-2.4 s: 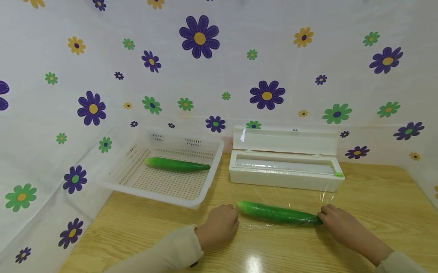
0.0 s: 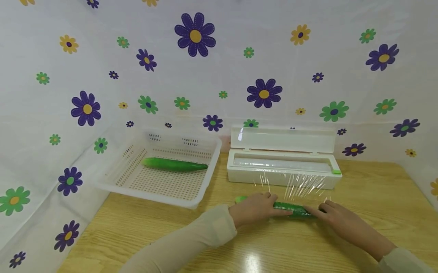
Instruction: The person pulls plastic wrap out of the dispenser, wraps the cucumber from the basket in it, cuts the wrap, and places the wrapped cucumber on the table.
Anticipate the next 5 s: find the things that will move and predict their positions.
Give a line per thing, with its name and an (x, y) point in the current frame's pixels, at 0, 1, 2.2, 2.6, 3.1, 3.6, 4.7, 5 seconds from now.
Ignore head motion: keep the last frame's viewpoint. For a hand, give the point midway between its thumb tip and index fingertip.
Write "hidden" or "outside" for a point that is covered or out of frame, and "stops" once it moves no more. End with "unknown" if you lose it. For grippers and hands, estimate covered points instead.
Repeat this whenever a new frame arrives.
left hand: (271, 208) (266, 196) (260, 199) (241, 192) (227, 192) (232, 189) (231, 197) (242, 195)
right hand: (303, 208) (298, 202) (297, 201) stops

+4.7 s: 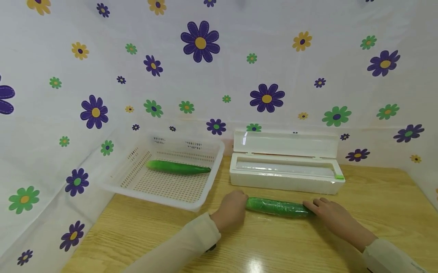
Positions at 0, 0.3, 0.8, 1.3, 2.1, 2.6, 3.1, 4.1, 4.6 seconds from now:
green cucumber: (281, 208) (281, 207) (282, 206) (282, 207) (282, 206) (282, 204) (281, 202) (283, 195) (283, 196)
clear plastic wrap sheet: (283, 199) (284, 198) (285, 197) (284, 199) (285, 197) (285, 196) (284, 194) (285, 188) (285, 189)
left hand: (234, 200) (244, 198) (247, 195) (248, 195) (249, 191) (248, 192) (242, 191) (250, 185) (253, 187)
right hand: (300, 203) (299, 201) (302, 204) (306, 204) (305, 205) (304, 202) (305, 199) (306, 193) (307, 193)

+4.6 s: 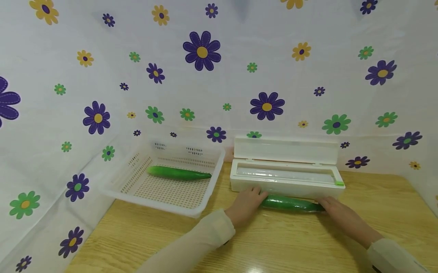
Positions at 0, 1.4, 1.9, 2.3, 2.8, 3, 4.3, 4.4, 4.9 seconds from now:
clear plastic wrap sheet: (285, 196) (285, 197) (286, 197) (287, 196) (290, 204) (292, 205) (284, 197) stops
left hand: (253, 194) (253, 193) (253, 193) (254, 194) (252, 197) (251, 197) (245, 194) (248, 191) (317, 180)
right hand: (307, 201) (309, 202) (303, 202) (304, 203) (323, 182) (318, 181) stops

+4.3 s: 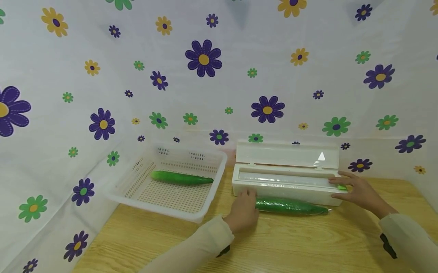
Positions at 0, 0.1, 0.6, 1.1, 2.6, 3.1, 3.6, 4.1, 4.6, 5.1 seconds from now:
small green slide cutter: (342, 187) (342, 187) (342, 187) (343, 188) (261, 182) (244, 180) (242, 179) (240, 179) stops
left hand: (247, 198) (250, 195) (319, 183) (326, 185) (251, 175) (233, 174) (233, 175) (235, 174) (263, 191) (266, 205)

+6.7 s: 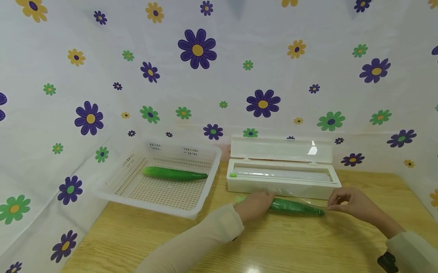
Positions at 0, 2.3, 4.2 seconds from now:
green cucumber: (281, 206) (273, 202) (272, 202)
clear plastic wrap sheet: (286, 202) (271, 201) (266, 198)
left hand: (259, 196) (248, 196) (239, 185)

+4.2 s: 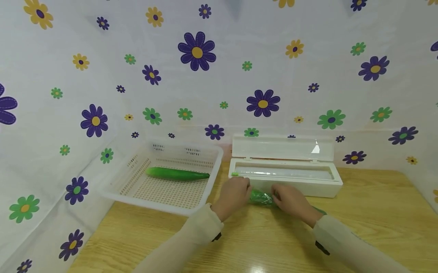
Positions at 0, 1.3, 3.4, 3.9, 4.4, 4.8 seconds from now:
left hand: (241, 184) (241, 188) (236, 202) (242, 196) (244, 199) (245, 200)

